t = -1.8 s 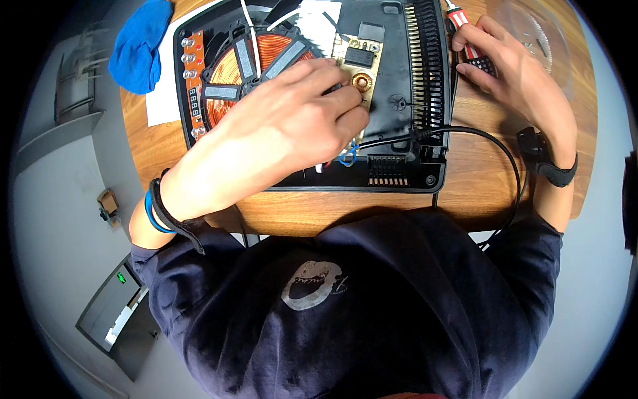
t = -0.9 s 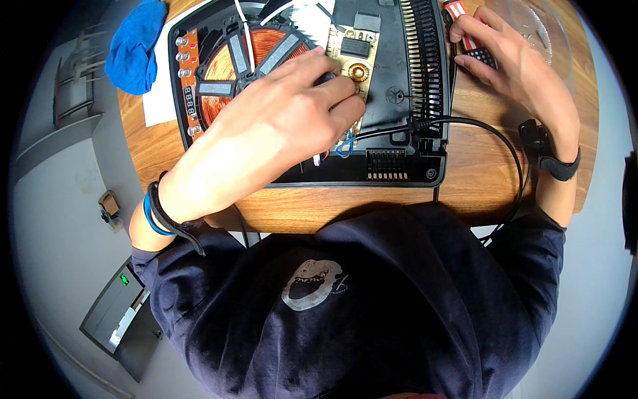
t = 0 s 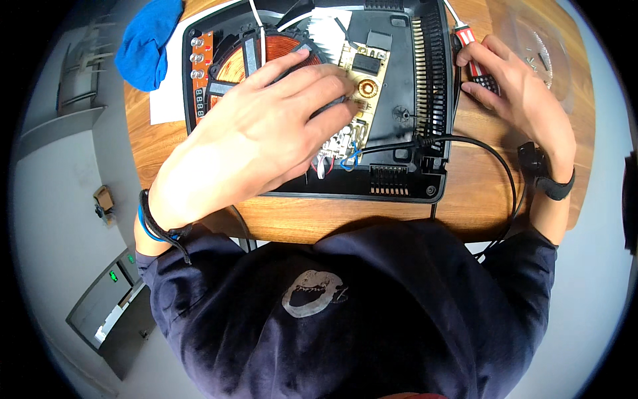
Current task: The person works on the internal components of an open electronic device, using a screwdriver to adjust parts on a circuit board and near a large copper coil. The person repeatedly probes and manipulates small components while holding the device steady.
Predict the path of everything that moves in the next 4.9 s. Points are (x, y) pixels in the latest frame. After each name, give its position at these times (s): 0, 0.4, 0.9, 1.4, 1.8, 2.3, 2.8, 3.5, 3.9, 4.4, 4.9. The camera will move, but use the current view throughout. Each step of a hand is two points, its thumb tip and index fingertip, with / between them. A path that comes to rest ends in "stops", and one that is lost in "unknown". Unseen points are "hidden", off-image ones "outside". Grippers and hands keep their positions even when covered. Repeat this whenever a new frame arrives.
screwdriver with stars-and-stripes handle: (466, 38) (467, 38) (470, 51) (473, 69) (474, 45) (461, 46) (436, 39) (404, 27) (373, 7) (376, 23) (390, 19)
round copper induction coil: (257, 66) (265, 89) (270, 97) stops
left hand: (304, 146)/(353, 108) (310, 162)/(321, 149) (307, 167)/(321, 154) (312, 166)/(324, 152) (311, 176)/(328, 156) (288, 174)/(335, 162) stops
right hand: (472, 84)/(468, 61) (477, 82)/(475, 60) (432, 63)/(419, 37) (432, 20)/(436, 8) (480, 67)/(489, 50) (489, 64)/(477, 30) (466, 50)/(449, 23) (439, 39)/(415, 1) (415, 10)/outside (410, 40)/outside (423, 14)/outside

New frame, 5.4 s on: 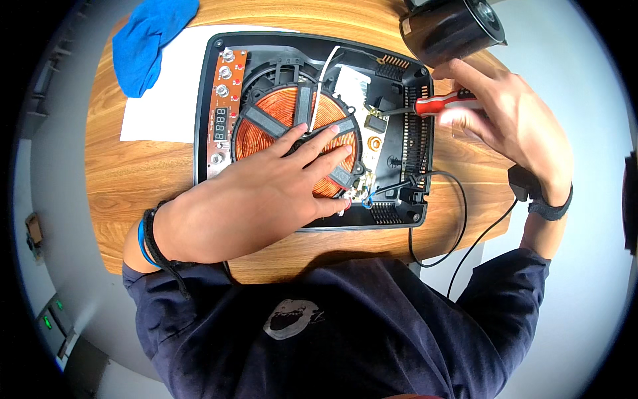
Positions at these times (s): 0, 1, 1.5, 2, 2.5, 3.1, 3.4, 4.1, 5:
screwdriver with stars-and-stripes handle: (431, 105) (445, 99) (449, 135) (443, 136) (471, 110) (438, 125) (446, 154) stops
round copper induction coil: (296, 137) (297, 137) (308, 158) (308, 158) (308, 158) (304, 131) (302, 135) (297, 135) (302, 152)
circuit board with white heat sink: (368, 138) (368, 138) (368, 138) (368, 138) (368, 138) (368, 138) (368, 138) (373, 145) (381, 147)
left hand: (309, 213)/(346, 199) (309, 210)/(345, 197) (330, 165)/(336, 123) (321, 146)/(323, 135) (315, 148)/(320, 133) (317, 201)/(326, 188) (320, 214)/(325, 203) (323, 215)/(331, 202) (287, 150)/(284, 140)
right hand: (455, 115)/(449, 89) (470, 106)/(467, 86) (470, 155)/(473, 118) (459, 155)/(465, 117) (480, 119)/(476, 105) (434, 138)/(431, 118) (432, 115)/(431, 96) (395, 124)/(388, 103) (406, 116)/(388, 100)

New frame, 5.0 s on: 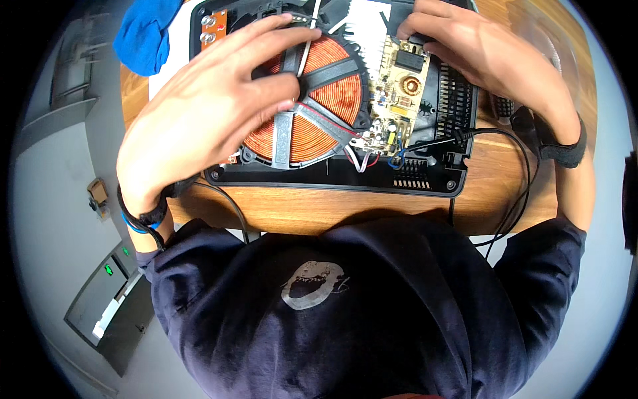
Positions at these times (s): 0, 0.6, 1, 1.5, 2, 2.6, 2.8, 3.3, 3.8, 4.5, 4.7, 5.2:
round copper induction coil: (299, 100) (292, 107) (292, 110) stops
left hand: (278, 100)/(275, 90) (321, 83)/(320, 60) (323, 83)/(317, 60) (313, 79)/(310, 60) (316, 86)/(317, 65) (314, 84)/(315, 66) (316, 83)/(318, 65) (316, 82)/(321, 62) (308, 75)/(316, 60) (316, 77)/(317, 65) (319, 77)/(316, 64) (309, 78)/(306, 64)
right hand: (438, 49)/(411, 29) (414, 48)/(407, 38) (411, 48)/(400, 35) (415, 49)/(406, 37) (414, 48)/(405, 36) (413, 54)/(405, 41) (414, 53)/(407, 41) (414, 55)/(406, 41) (432, 41)/(416, 20) (429, 54)/(416, 28) (425, 54)/(415, 31) (423, 54)/(413, 40)

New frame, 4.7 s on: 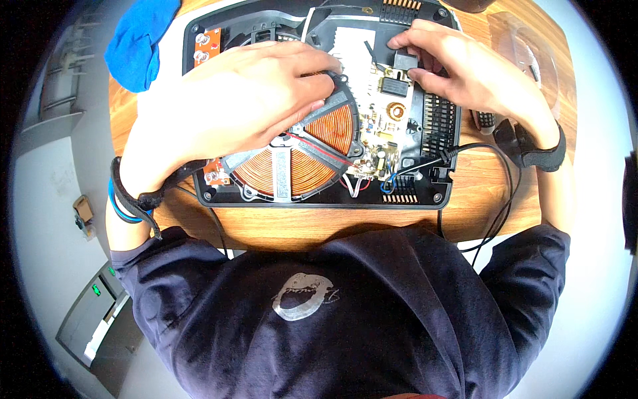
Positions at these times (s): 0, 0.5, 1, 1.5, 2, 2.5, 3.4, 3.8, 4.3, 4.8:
left hand: (312, 101)/(308, 88) (303, 102)/(300, 88) (290, 107)/(287, 94) (276, 101)/(277, 91) (288, 104)/(303, 70) (289, 116)/(290, 83) (276, 104)/(279, 92) (277, 103)/(280, 92) (283, 117)/(280, 101) (282, 123)/(290, 118)
right hand: (411, 73)/(402, 51) (409, 73)/(399, 59) (408, 77)/(400, 62) (414, 70)/(397, 55) (397, 73)/(393, 67) (394, 72)/(395, 66) (415, 78)/(389, 58) (416, 79)/(387, 58) (369, 82)/(355, 51) (329, 134)/(331, 111)

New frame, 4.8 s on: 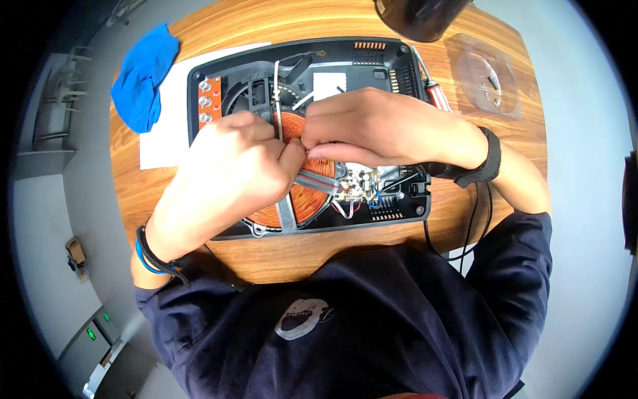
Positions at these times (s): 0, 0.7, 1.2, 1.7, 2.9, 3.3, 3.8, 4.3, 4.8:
left hand: (277, 159)/(283, 154) (267, 176)/(277, 154) (256, 194)/(280, 157) (247, 204)/(272, 158) (247, 202)/(270, 156) (250, 227)/(284, 153) (244, 232)/(300, 169) (261, 217)/(296, 165) (349, 180)/(340, 172)
right hand: (316, 164)/(317, 146) (367, 105)/(373, 93) (491, 76)/(495, 77) (485, 83)/(488, 79) (488, 80)/(486, 77) (500, 64)/(498, 64) (455, 110)/(449, 97) (411, 117)/(407, 107) (374, 172)/(375, 157)

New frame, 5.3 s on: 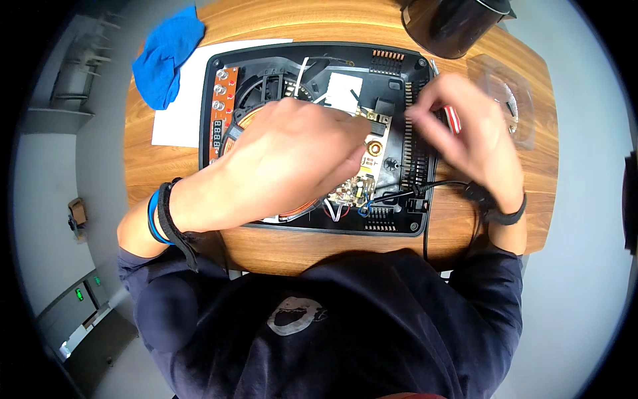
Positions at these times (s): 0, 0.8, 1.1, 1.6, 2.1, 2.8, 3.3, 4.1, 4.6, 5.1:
screwdriver with stars-and-stripes handle: (452, 117) (464, 71) (436, 111) (438, 113) (441, 112) (432, 114) (435, 111) (401, 190) stops
left hand: (354, 150)/(342, 145) (344, 111)/(335, 105) (342, 120)/(331, 111) (339, 115)/(328, 108) (340, 111)/(332, 103) (340, 120)/(331, 105) (286, 213)/(313, 166) (245, 220)/(294, 164) (245, 218)/(294, 161) (246, 213)/(298, 154)
right hand: (414, 117)/(428, 110) (450, 79)/(450, 52) (438, 122)/(429, 92) (441, 124)/(434, 96) (442, 121)/(434, 94) (436, 127)/(426, 98) (436, 122)/(427, 96) (400, 186)/(390, 167) (393, 185)/(374, 166) (396, 183)/(379, 165)

